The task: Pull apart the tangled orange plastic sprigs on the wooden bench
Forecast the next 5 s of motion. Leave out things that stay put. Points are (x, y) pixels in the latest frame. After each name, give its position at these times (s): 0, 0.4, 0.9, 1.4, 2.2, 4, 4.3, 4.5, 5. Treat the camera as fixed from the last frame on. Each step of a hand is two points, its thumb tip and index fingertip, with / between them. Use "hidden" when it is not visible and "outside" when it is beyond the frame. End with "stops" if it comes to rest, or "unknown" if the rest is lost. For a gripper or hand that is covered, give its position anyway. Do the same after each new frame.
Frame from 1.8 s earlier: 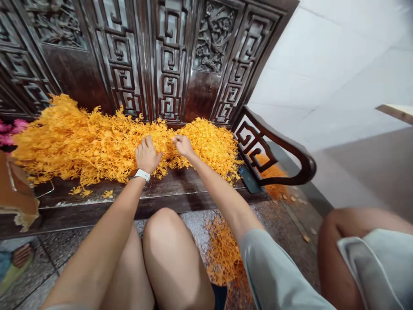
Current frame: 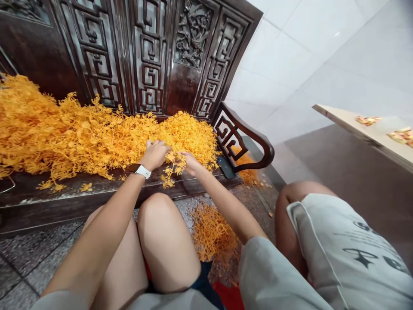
orange plastic branched sprig: (174, 164) (166, 155) (161, 147) (171, 148) (216, 122) (146, 133) (142, 121) (146, 119) (142, 131)
left hand: (167, 151)/(171, 151) (163, 145)/(167, 146) (139, 127)/(142, 129) (173, 136)/(173, 135) (163, 151)/(152, 139) (142, 113)/(152, 113) (124, 111)/(126, 102) (113, 109)/(119, 104) unknown
right hand: (179, 152)/(179, 153) (178, 143)/(180, 150) (174, 150)/(176, 156) (172, 141)/(170, 136) (219, 114)/(210, 124) (149, 114)/(145, 115) (159, 116)/(156, 116) unknown

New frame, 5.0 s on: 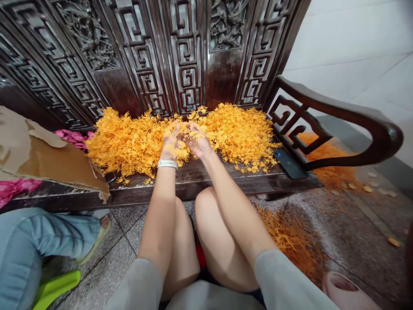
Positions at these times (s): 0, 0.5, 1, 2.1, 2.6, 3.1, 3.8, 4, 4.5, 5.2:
orange plastic branched sprig: (184, 136) (178, 140) (175, 138) (190, 143) (182, 143) (187, 145) (188, 147) (191, 149) (190, 149) (180, 148)
right hand: (188, 124)/(187, 125) (198, 129)/(199, 131) (196, 122)/(194, 111) (195, 113)/(188, 118) (185, 118)/(185, 116) (198, 113)/(189, 126) (190, 114)/(191, 129) (192, 116)/(195, 132) (195, 107)/(196, 125) (222, 121)/(206, 124)

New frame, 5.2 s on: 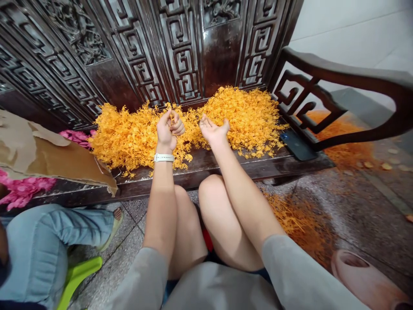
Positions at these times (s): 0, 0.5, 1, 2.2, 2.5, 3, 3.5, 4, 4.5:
orange plastic branched sprig: (179, 136) (185, 138) (171, 136) (181, 133) (183, 133) (173, 135) (189, 129) (192, 125) (200, 139)
small orange plastic floret: hidden hidden hidden (201, 155) (204, 63) hidden hidden hidden hidden
left hand: (166, 101)/(174, 120) (187, 114)/(183, 130) (147, 114)/(154, 117) unknown
right hand: (222, 104)/(206, 110) (190, 101)/(192, 116) (199, 103)/(193, 112) (188, 138)/(187, 144) (201, 105)/(196, 108) (180, 150)/(188, 149) (195, 110)/(197, 118) (199, 105)/(199, 116) (207, 102)/(207, 119)

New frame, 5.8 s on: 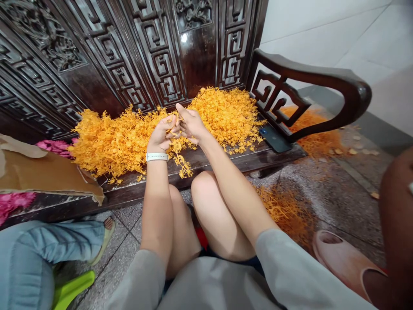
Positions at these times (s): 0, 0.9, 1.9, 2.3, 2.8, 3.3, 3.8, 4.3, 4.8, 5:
orange plastic branched sprig: (179, 140) (171, 136) (175, 136) (178, 136) (182, 141) (185, 141) (182, 143) (185, 141) (189, 139) (185, 134)
left hand: (180, 117)/(177, 125) (161, 111)/(163, 112) (175, 110)/(175, 114) (177, 112)/(177, 118) (191, 126)/(190, 125) (191, 120)/(188, 125) (192, 119)/(189, 129) (191, 117)/(185, 125) (190, 115)/(182, 126) (166, 105)/(166, 124)
right hand: (175, 97)/(179, 118) (200, 107)/(202, 108) (184, 107)/(188, 108) (192, 102)/(188, 115) (196, 102)/(190, 116) (191, 103)/(185, 113) (190, 103)/(188, 116) (189, 100)/(188, 115) (193, 94)/(188, 111) (202, 89)/(196, 109)

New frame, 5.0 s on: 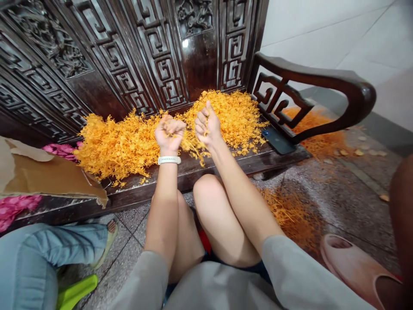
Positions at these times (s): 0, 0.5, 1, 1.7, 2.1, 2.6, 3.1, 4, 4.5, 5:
orange plastic branched sprig: (187, 138) (169, 143) (176, 139) (183, 128) (191, 136) (174, 131) (191, 137) (178, 124) (165, 116) (167, 136)
left hand: (168, 109)/(169, 128) (148, 104)/(155, 125) (146, 109)/(157, 118) (160, 113)/(177, 113) (184, 147)/(185, 116) (137, 112)/(172, 118) (195, 132)/(192, 122) (185, 125)/(183, 129) unknown
right hand: (204, 94)/(198, 113) (206, 107)/(211, 122) (184, 121)/(182, 128) (194, 124)/(189, 122) (200, 123)/(198, 124) (211, 117)/(206, 121) (200, 113)/(198, 120) (185, 109)/(190, 124) (169, 116)/(186, 137) (225, 93)/(219, 111)

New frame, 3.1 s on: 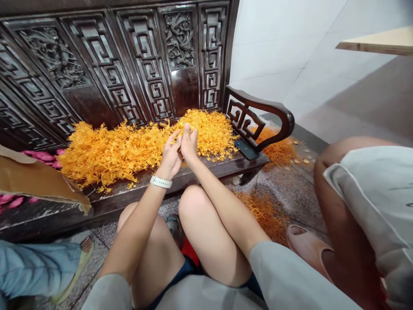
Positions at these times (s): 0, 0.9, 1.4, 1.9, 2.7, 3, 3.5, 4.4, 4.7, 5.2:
orange plastic branched sprig: (179, 140) (168, 130) (164, 119) (159, 139) (182, 142) (183, 143) (187, 143) (187, 143) (187, 155) (179, 153)
left hand: (183, 135)/(180, 129) (175, 131)/(172, 134) unknown
right hand: (186, 122)/(184, 128) (174, 119)/(178, 131) (167, 119)/(178, 135) (204, 109)/(200, 121) (202, 120)/(190, 129) (182, 138)/(183, 139) (183, 135)/(186, 138) (181, 134)/(188, 140) (187, 131)/(193, 137) (207, 127)/(207, 135)

